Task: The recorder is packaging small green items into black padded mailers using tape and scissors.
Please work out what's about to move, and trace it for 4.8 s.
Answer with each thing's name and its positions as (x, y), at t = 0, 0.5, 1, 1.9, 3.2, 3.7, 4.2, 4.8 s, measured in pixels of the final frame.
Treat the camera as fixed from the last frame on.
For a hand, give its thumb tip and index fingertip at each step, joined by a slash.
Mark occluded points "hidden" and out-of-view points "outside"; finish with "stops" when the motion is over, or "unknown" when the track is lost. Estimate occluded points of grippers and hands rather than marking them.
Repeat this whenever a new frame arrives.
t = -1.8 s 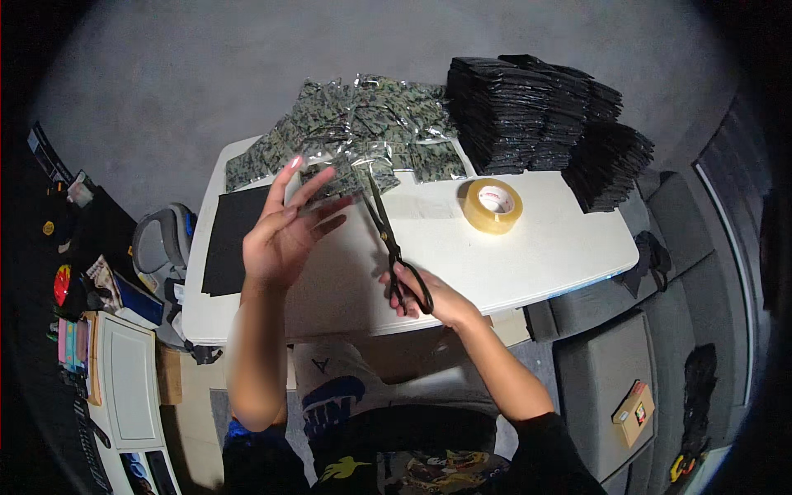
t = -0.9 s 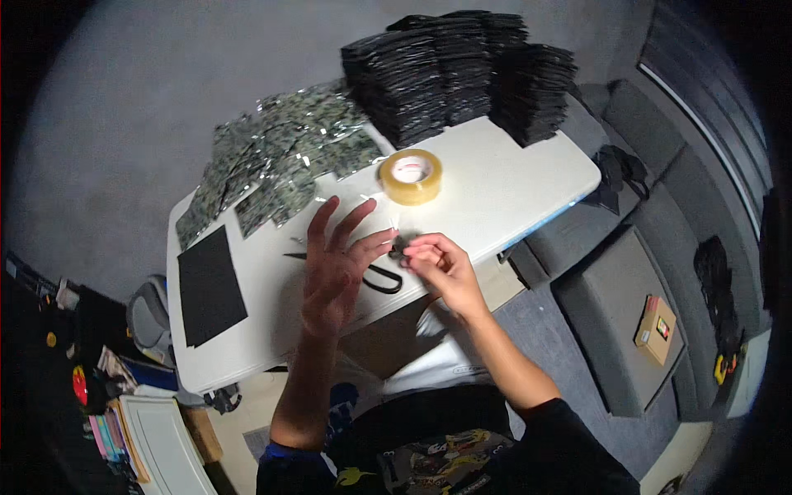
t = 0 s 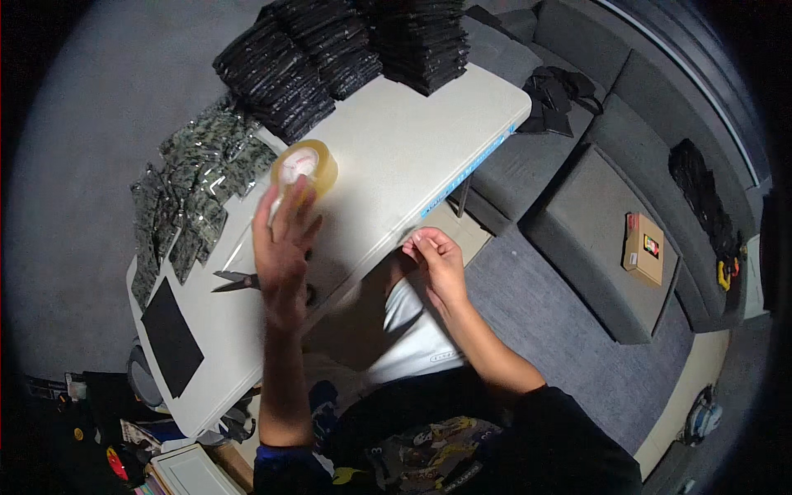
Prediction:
left hand: (312, 256)/(274, 185) (306, 265)/(272, 196) (310, 288)/(308, 213) (329, 264)/(320, 246) (386, 242)/(380, 202) (384, 241)/(379, 201) (334, 235)/(334, 204) (338, 274)/(334, 247)
right hand: (418, 234)/(413, 235) (418, 224)/(414, 224) (410, 251)/(421, 252) (359, 250)/(360, 248) (400, 245)/(397, 244) (399, 243)/(403, 251) (397, 260)/(409, 264) (369, 253)/(369, 251)

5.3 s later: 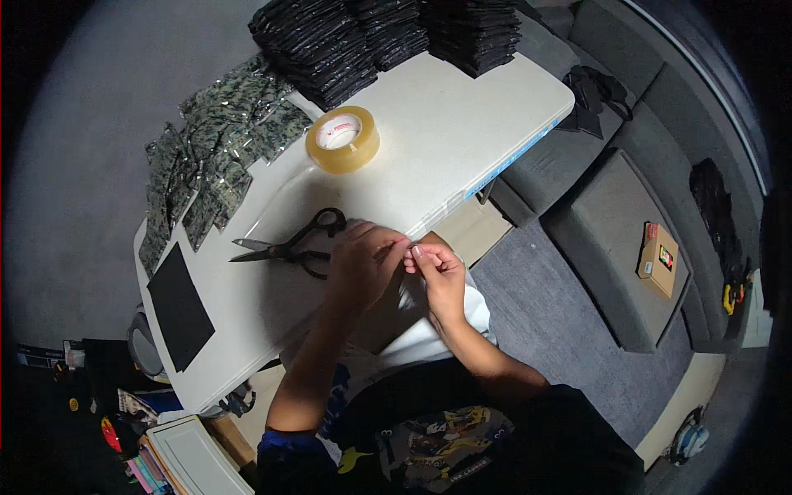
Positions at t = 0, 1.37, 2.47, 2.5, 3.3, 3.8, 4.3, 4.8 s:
left hand: (404, 244)/(400, 238) (415, 236)/(410, 235) (322, 263)/(309, 238) (326, 263)/(314, 236) (321, 263)/(310, 245) (322, 262)/(310, 244) (256, 246)/(229, 247) (240, 233)/(236, 234)
right hand: (416, 250)/(412, 247) (419, 239)/(422, 250) (273, 213)/(268, 203) (265, 214)/(258, 204) (269, 214)/(264, 213) (259, 208)/(261, 205) (269, 200)/(267, 194) (331, 172)/(308, 134)

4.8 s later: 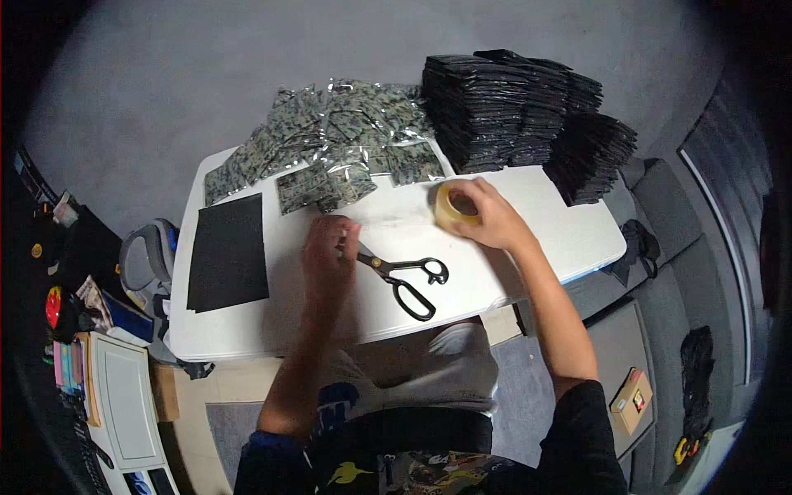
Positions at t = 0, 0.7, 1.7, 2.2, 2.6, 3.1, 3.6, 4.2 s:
roll of clear packing tape: (460, 207) (483, 206) (489, 207) stops
left hand: (354, 229)/(350, 228) (342, 232)/(340, 222) (349, 224)/(347, 215) (348, 238)/(350, 225) (365, 236)/(367, 218) (358, 233)/(354, 209) (374, 227)/(371, 223) (372, 221)/(367, 211)
right hand: (453, 226)/(451, 186) (474, 222)/(482, 203) (483, 228)/(486, 203) (476, 209)/(487, 189) (381, 231)/(385, 219) (391, 218)/(397, 211) (396, 217)/(395, 205) (396, 225)/(396, 204)

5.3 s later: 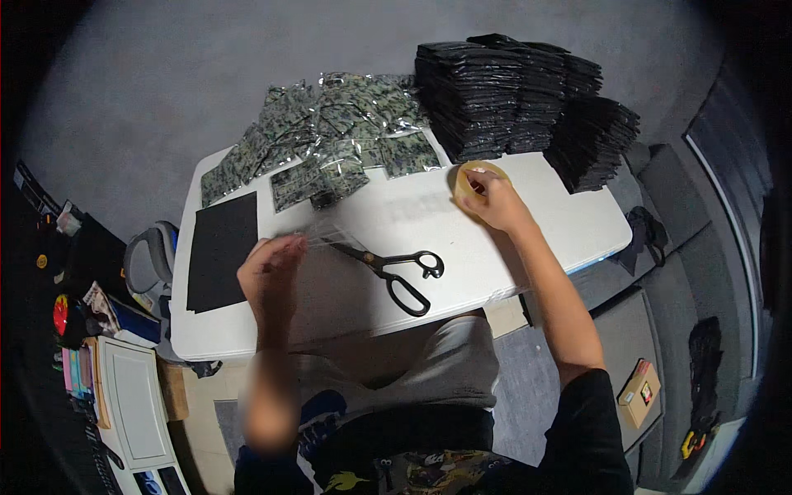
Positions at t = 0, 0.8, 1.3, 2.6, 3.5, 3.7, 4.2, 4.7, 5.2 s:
black metal scissors: (376, 261) (376, 261) (376, 261) (390, 270) (383, 338) (359, 333) (343, 310) (341, 301) (343, 303)
left hand: (296, 245)/(296, 239) (301, 244)/(296, 239) (251, 229)/(268, 214) (293, 248)/(292, 250) (298, 243)/(300, 249) (304, 247)/(306, 260) (300, 250)/(304, 264) stops
right hand: (464, 199)/(470, 175) (412, 211)/(412, 183) (336, 226)/(344, 218) (429, 284)/(426, 259) (411, 382)/(387, 362) (384, 374)/(367, 358) (368, 348)/(350, 332) (361, 340)/(348, 330) (361, 338)/(350, 332)

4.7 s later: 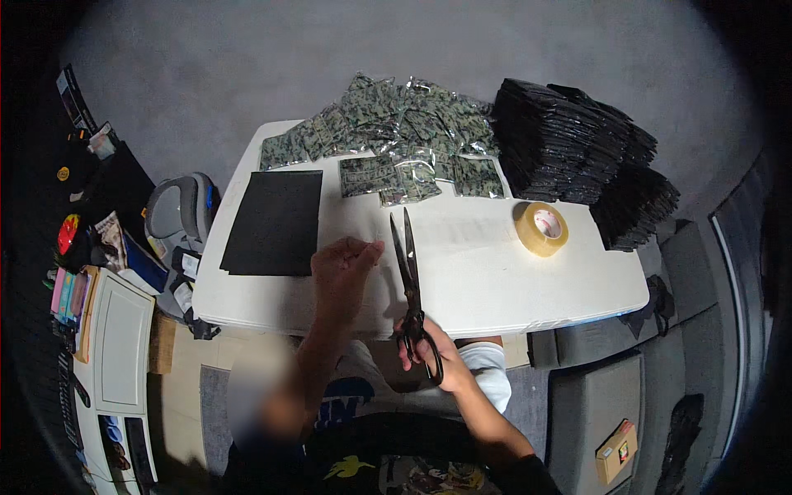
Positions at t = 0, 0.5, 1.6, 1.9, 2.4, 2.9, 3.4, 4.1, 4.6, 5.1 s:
black metal scissors: (413, 298) (413, 300) (496, 308) (435, 271) (416, 266) stops
left hand: (378, 243)/(374, 257) (379, 244)/(376, 260) (405, 263)/(393, 235) (414, 267)/(380, 223) (397, 265)/(363, 222) (395, 256)/(373, 222) (453, 266)/(422, 206) (396, 241)/(372, 197) (385, 246)/(361, 202) (379, 235)/(360, 191)
right hand: (413, 340)/(397, 328) (409, 339)/(397, 331) (481, 351)/(485, 331) (429, 294)/(439, 282) (459, 290)/(454, 283) (485, 290)/(482, 288) (475, 250)/(476, 246) (538, 247)/(537, 223) (529, 237)/(539, 212) (429, 293)/(433, 272)

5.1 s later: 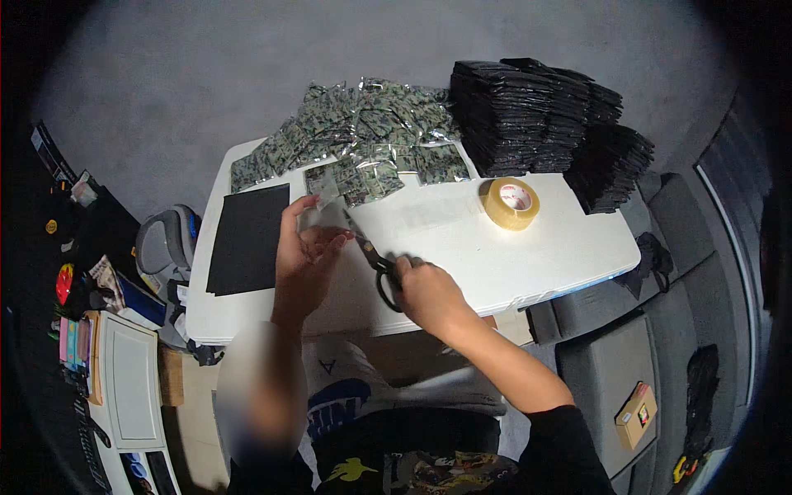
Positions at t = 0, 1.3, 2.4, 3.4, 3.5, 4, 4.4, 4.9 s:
black metal scissors: (375, 259) (403, 303) (386, 276) (396, 276) (398, 274) (398, 278) (382, 289) (385, 299)
left hand: (340, 237)/(316, 199) (340, 212)/(327, 188) (337, 216)/(326, 192) (335, 224)/(326, 194) (327, 217)/(319, 187) (326, 224)/(337, 189) (301, 233)/(311, 202) (335, 233)/(311, 207)
right hand: (403, 286)/(404, 265) (441, 351)/(401, 330) (412, 321)/(387, 305) (399, 312)/(391, 312) (401, 309)/(394, 310) (399, 317)/(392, 313) (397, 333)/(388, 332) (412, 347)/(382, 334)

